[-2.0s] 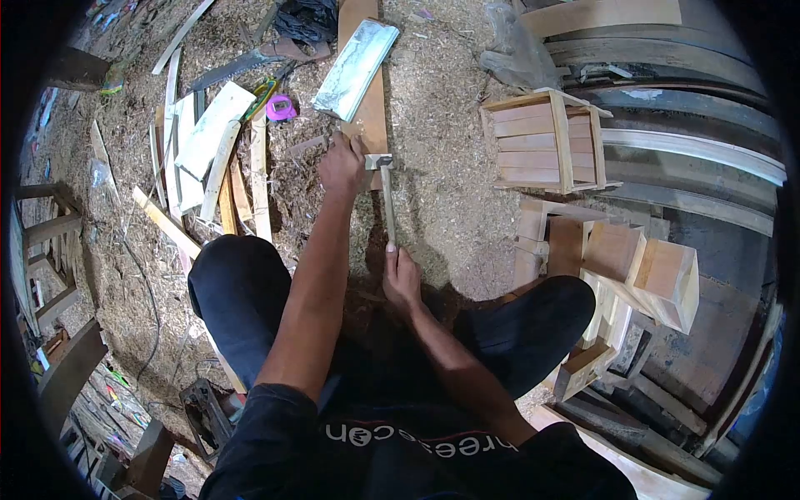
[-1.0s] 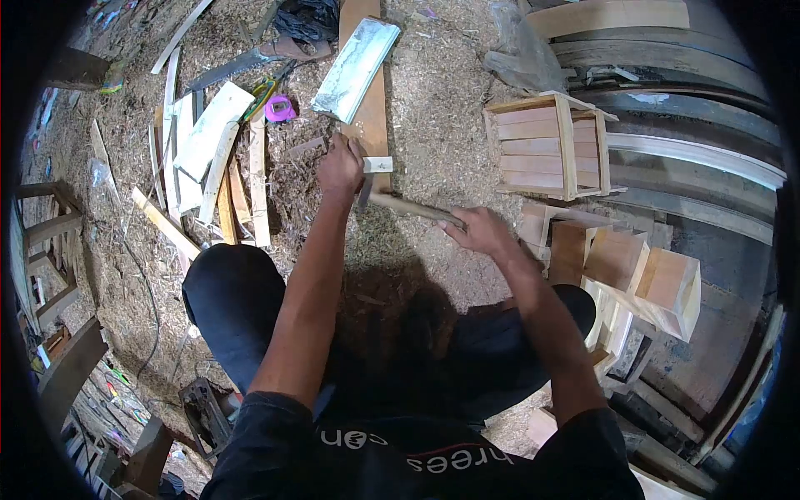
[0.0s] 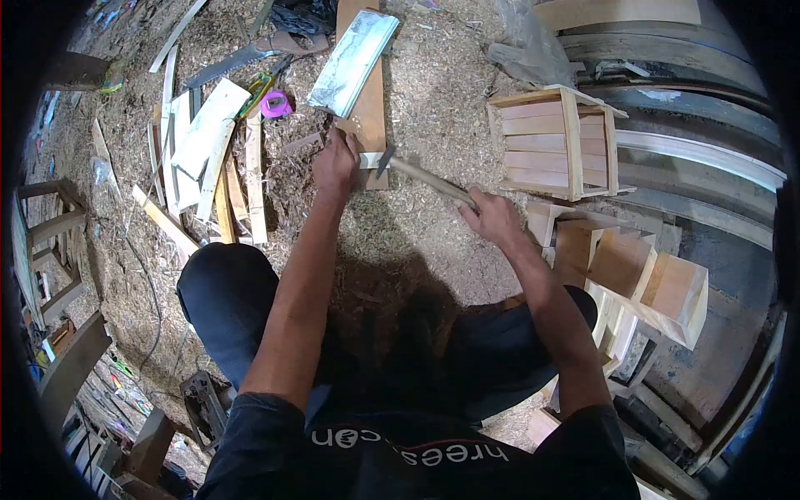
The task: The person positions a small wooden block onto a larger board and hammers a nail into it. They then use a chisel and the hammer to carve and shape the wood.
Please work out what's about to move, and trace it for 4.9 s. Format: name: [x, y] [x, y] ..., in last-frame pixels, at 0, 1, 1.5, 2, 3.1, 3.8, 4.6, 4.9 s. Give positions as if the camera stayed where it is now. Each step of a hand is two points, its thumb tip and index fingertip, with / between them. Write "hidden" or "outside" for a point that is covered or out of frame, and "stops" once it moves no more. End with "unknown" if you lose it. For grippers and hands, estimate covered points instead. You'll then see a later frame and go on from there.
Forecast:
hammer with wooden handle: [425, 177] [388, 203] [388, 210] [397, 209] [452, 178] [392, 206] [400, 200] [393, 211]
left hand: [351, 135]/[336, 133] [353, 135]/[337, 135] [352, 135]/[337, 137] [350, 136]/[337, 138] [351, 135]/[339, 138] [352, 137]/[337, 139] [345, 134]/[336, 150] [344, 133]/[334, 150]
right hand: [459, 206]/[472, 199] [388, 247]/[390, 249] [391, 250]/[396, 257] [396, 249]/[398, 255] [450, 216]/[457, 221] [415, 240]/[427, 239] [398, 243]/[398, 254] [392, 255]/[396, 257]

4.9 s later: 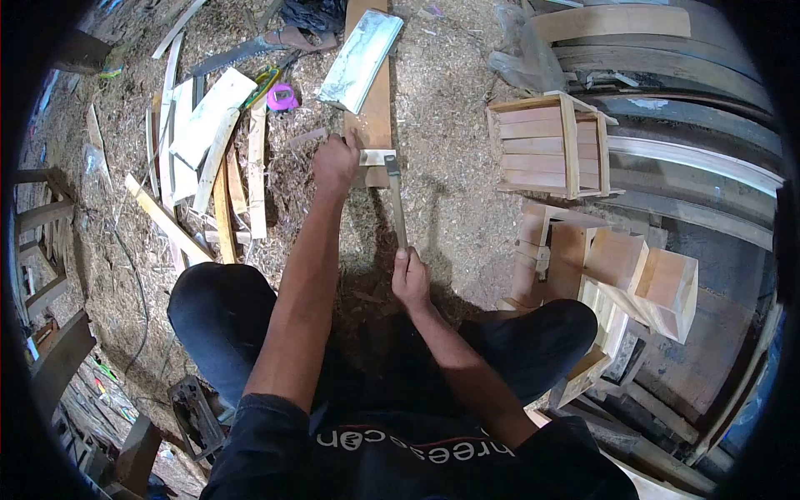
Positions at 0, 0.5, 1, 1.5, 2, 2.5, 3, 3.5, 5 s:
hammer with wooden handle: [398, 207] [420, 201] [411, 202] [397, 205] [412, 192] [388, 210] [410, 196] [417, 195] [405, 197]
right hand: [396, 251]/[399, 255] [411, 243]/[406, 252] [403, 245]/[402, 253] [420, 234]/[427, 233] [437, 226]/[448, 216] [413, 242]/[419, 246] [409, 242]/[404, 253] [412, 243]/[404, 254] [409, 241]/[413, 246]

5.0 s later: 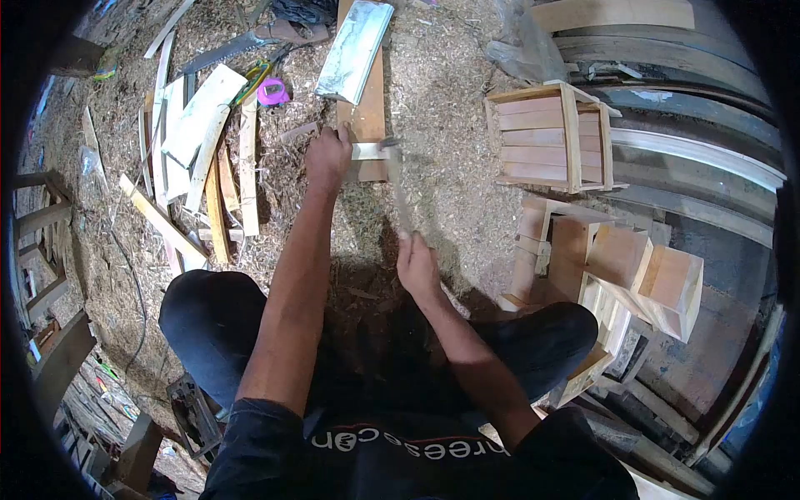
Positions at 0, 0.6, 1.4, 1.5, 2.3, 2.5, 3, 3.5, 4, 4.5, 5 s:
hammer with wooden handle: [399, 191] [411, 189] [397, 205] [401, 198] [408, 201] [415, 186] [401, 189] [412, 189] [393, 197] [390, 203] [396, 189]
right hand: [403, 237]/[407, 242] [409, 236]/[411, 239] [410, 241]/[418, 235] [414, 240]/[420, 236] [441, 217]/[452, 214] [440, 217]/[451, 211] [430, 219]/[442, 216] [401, 237]/[401, 238] [379, 244]/[386, 242] [388, 246]/[398, 244] [426, 220]/[440, 217]

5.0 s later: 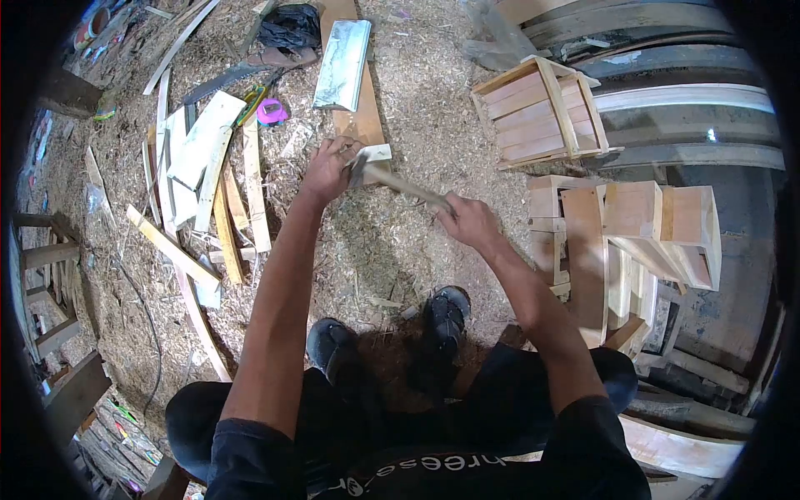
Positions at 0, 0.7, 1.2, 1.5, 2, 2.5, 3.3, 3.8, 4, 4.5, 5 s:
hammer with wooden handle: [402, 185] [419, 175] [407, 176] [404, 187] [412, 188] [391, 203] [407, 122] [404, 75] [418, 54] [411, 49] [395, 56]
small pale wooden block: [372, 152] [363, 155] [373, 153] [374, 153] [373, 153] [376, 155] [360, 156] [334, 110] [337, 89] [343, 78] [362, 81]
long brown board: [365, 102] [365, 102] [365, 102] [365, 102] [365, 102] [365, 102] [361, 90] [343, 58] [347, 40] [351, 28] [355, 30]
whitish-blue painted plank: [342, 64] [342, 64] [342, 64] [342, 64] [342, 64] [342, 64] [342, 59] [324, 27] [326, 16] [337, 5] [343, 3]
left hand: [357, 169]/[361, 147] [356, 170]/[359, 146] [364, 165]/[361, 145] [365, 165]/[361, 144] [363, 166]/[361, 148] [354, 173]/[361, 146] [340, 156]/[335, 157] [303, 107]/[308, 109] [305, 84]/[310, 91] [326, 75]/[326, 82] [353, 89]/[345, 75]
right hand: [437, 209]/[451, 206] [445, 204]/[456, 199] [403, 222]/[411, 225] [402, 232]/[408, 234] [408, 234]/[415, 239] [407, 248]/[419, 245] [385, 148]/[393, 154] [362, 111]/[375, 110] [371, 90]/[385, 91] [368, 80]/[381, 81] [366, 90]/[376, 91]

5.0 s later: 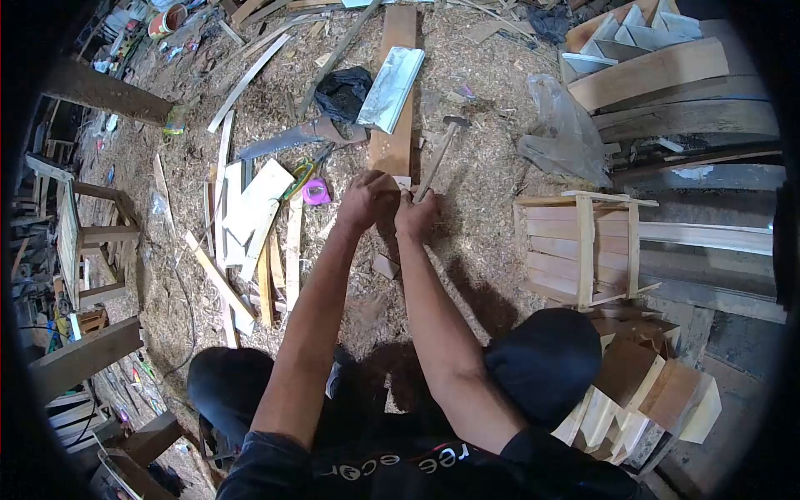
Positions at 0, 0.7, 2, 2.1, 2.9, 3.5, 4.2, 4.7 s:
hammer with wooden handle: [439, 156] [403, 225] [395, 227] [448, 214] [420, 222] [406, 224] [412, 229] [428, 199]
right hand: [404, 191]/[413, 192] [400, 263]/[407, 265] [418, 260]/[428, 256] [441, 251]/[450, 252] [434, 256]/[443, 250] [429, 254]/[438, 248] [434, 253]/[449, 251] [457, 212]/[472, 201]

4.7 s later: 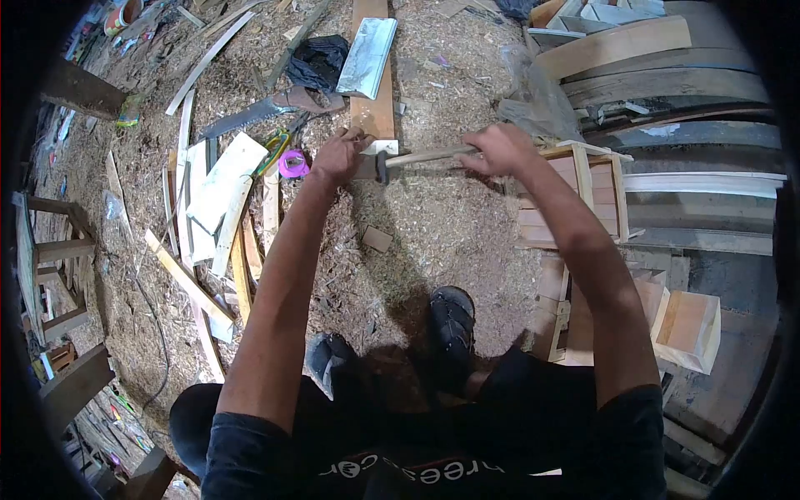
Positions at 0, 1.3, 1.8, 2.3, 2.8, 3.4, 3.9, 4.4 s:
hammer with wooden handle: [426, 156] [419, 140] [402, 179] [410, 174] [425, 168] [395, 191] [408, 187] [380, 201]
right hand: [460, 166]/[471, 157] [428, 176]/[431, 188] [407, 223]/[414, 231] [415, 221]/[420, 225] [421, 217]/[428, 222] [416, 227]/[427, 222] [417, 228]/[428, 222] [404, 237]/[411, 234]

